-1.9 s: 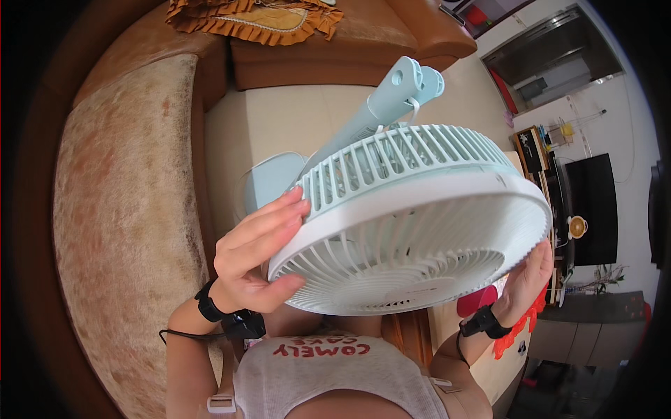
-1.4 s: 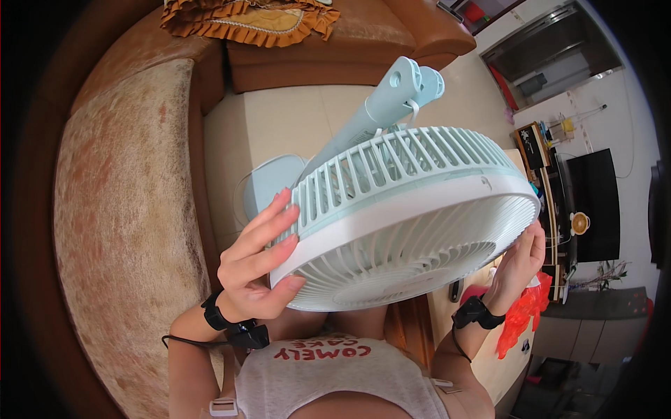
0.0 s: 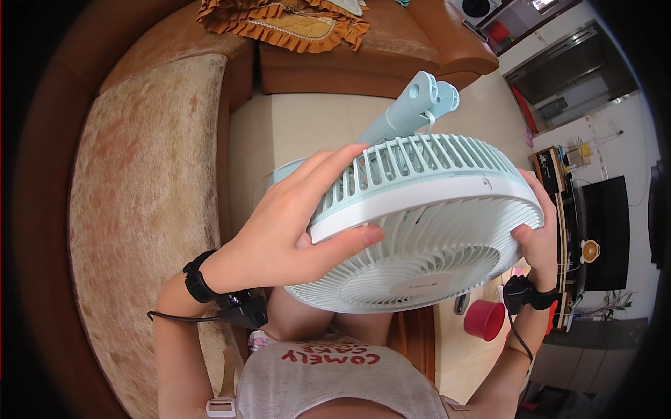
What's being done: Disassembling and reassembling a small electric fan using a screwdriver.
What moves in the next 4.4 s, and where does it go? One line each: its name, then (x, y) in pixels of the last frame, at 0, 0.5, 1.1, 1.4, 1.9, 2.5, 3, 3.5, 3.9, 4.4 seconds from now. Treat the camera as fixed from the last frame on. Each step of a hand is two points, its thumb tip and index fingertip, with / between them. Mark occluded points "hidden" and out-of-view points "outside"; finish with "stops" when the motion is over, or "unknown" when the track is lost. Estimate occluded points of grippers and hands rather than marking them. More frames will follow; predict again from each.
light blue electric fan: (414, 220) (421, 219) (422, 223) (418, 230) (399, 226) (385, 223) (377, 228) (374, 228) (355, 250) (352, 261)
left hand: (370, 236)/(362, 150) (420, 229)/(419, 148) (411, 248)/(416, 146) (386, 233)/(379, 140) (302, 264)/(292, 219) (298, 281)/(289, 243) (321, 304)/(304, 264) (330, 312)/(319, 275) (330, 335)/(332, 306) (338, 335)/(336, 312)
right hand: (512, 229)/(512, 173) (485, 227)/(496, 149) (479, 240)/(493, 158) (476, 217)/(492, 148) (477, 272)/(464, 250) (445, 288)/(435, 263) (442, 289)/(427, 265) (428, 302)/(415, 274) (372, 326)/(390, 294) (391, 328)/(391, 293)

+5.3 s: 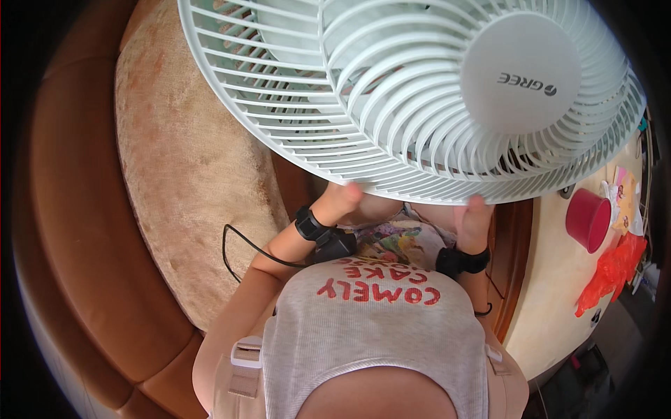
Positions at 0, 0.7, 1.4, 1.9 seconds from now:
light blue electric fan: (425, 84) (428, 65) (441, 66) (439, 59)
left hand: (353, 187)/(370, 137) (239, 124)/(270, 70) (226, 105)/(247, 71) (230, 98)/(254, 71)
right hand: (462, 199)/(478, 155) (496, 192)/(493, 150) (608, 187)/(595, 144) (618, 194)/(602, 149)

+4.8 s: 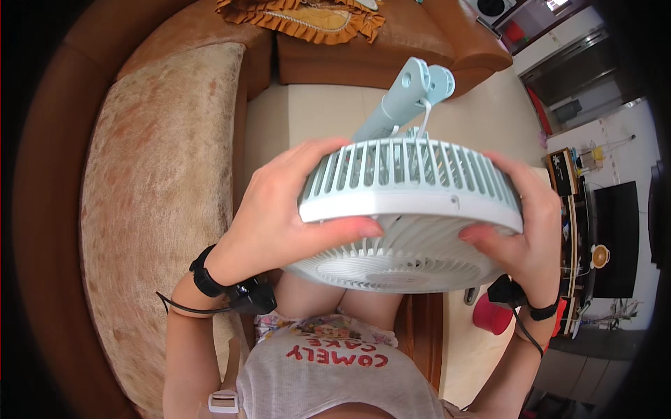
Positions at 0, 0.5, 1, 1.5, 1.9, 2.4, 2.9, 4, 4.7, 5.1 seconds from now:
light blue electric fan: (407, 209) (406, 201) (400, 202) (401, 213) (391, 193) (399, 192) stops
left hand: (372, 231)/(352, 146) (318, 190)/(307, 145) (288, 236)/(291, 195) (263, 212)/(278, 188) (293, 239)/(290, 215) (307, 289)/(307, 296) (467, 315)/(489, 289) (463, 325)/(494, 296) (466, 329)/(492, 300) (467, 330)/(491, 300)
right hand: (457, 234)/(488, 160) (535, 206)/(523, 174) (529, 247)/(513, 222) (516, 253)/(493, 220) (431, 259)/(420, 239) (492, 320)/(501, 318) (475, 327)/(483, 324) (476, 326)/(476, 324) (472, 337)/(471, 336) (474, 341)/(474, 337)

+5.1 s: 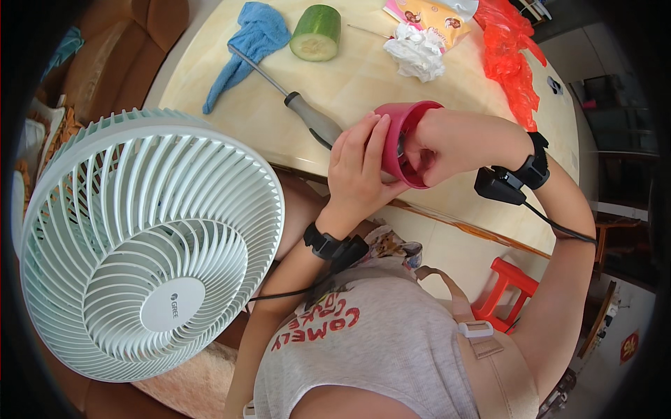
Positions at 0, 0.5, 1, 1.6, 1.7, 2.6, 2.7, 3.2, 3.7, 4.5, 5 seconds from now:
light blue electric fan: (152, 244) (152, 244) (152, 244) (154, 243) (158, 237) (156, 227) (157, 228) (160, 230) (160, 230) (161, 231) (159, 225)
pink plastic cup: (405, 142) (417, 130) (467, 122) stops
small metal screw: hidden hidden hidden hidden hidden (62, 329) (65, 321) (66, 320) (66, 312) (109, 336) (109, 336)
crumpled white tissue: (416, 51) (416, 51) (416, 51) (416, 51) (416, 51) (416, 51) (416, 51) (416, 51) (416, 51) (416, 51) (404, 63)
left hand: (414, 170)/(384, 118) (414, 171)/(387, 116) (342, 357)/(349, 284) (142, 370)/(104, 328) (143, 366)/(107, 320) (148, 359)/(108, 321) stops
right hand: (434, 178)/(431, 170) (440, 159)/(433, 153) (489, 86)/(479, 72) (27, 242)/(29, 255) unknown

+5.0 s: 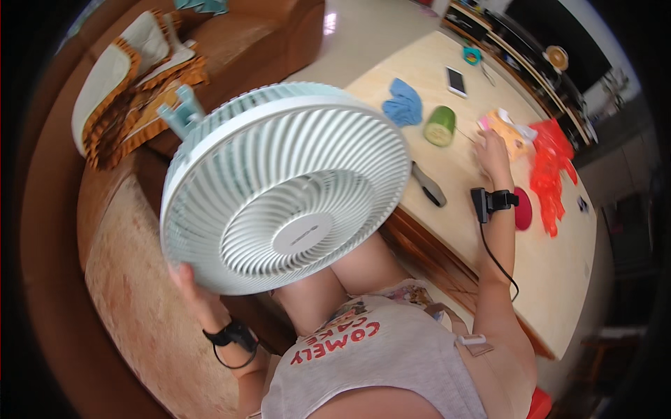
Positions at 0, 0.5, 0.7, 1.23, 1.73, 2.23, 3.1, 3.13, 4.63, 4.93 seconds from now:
light blue electric fan: (283, 186) (293, 163) (283, 154) (283, 145) (281, 164) (299, 171) (293, 185) (294, 185) (296, 175) (294, 172)
thin red-handled screwdriver: (469, 137) (499, 107) (480, 104) (406, 100) (400, 121) (370, 115) (196, 114) (195, 118) (298, 79) (219, 164)
crumpled white tissue: (487, 166) (480, 170) (495, 188) (495, 188) (495, 188) (495, 188) hidden hidden hidden hidden
left hand: (183, 262)/(179, 235) (189, 206)/(187, 183) (177, 193)/(177, 173) (173, 186)/(177, 162) (182, 218)/(178, 175) (229, 263)/(197, 207) (242, 263)/(198, 212) (242, 262)/(199, 212) (242, 240)/(196, 190) (246, 239)/(197, 194)
right hand: (479, 139)/(481, 131) (491, 113)/(492, 113) (433, 116)/(433, 115) (374, 113)/(388, 100) (376, 157)/(387, 133) (421, 168)/(414, 140) (230, 24)/(215, 59) (223, 35)/(215, 63) (304, 88)/(295, 36) (264, 89)/(178, 41)

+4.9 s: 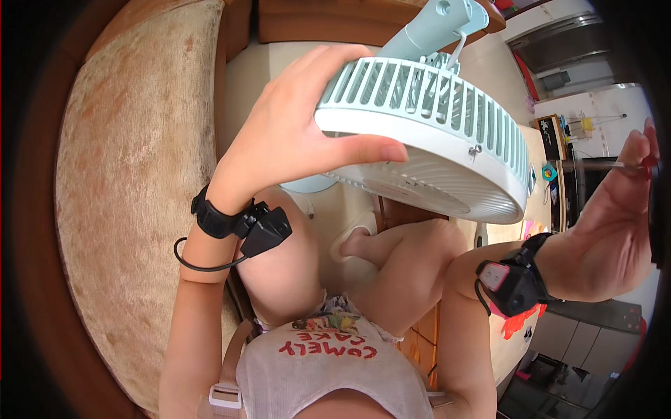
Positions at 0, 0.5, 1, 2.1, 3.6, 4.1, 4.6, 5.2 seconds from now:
light blue electric fan: (425, 136) (418, 148) (400, 153) (400, 153) (395, 153) (395, 154) (394, 154) (403, 151)
thin red-handled screwdriver: (619, 164) (568, 135) (561, 126) (564, 152) hidden (567, 156) (571, 169) (574, 161)
left hand: (390, 158)/(374, 62) (396, 164)/(377, 59) (409, 181)/(382, 61) (414, 187)/(386, 64) (413, 192)/(377, 60) (410, 193)/(377, 59) (409, 191)/(374, 59) (403, 168)/(362, 67)

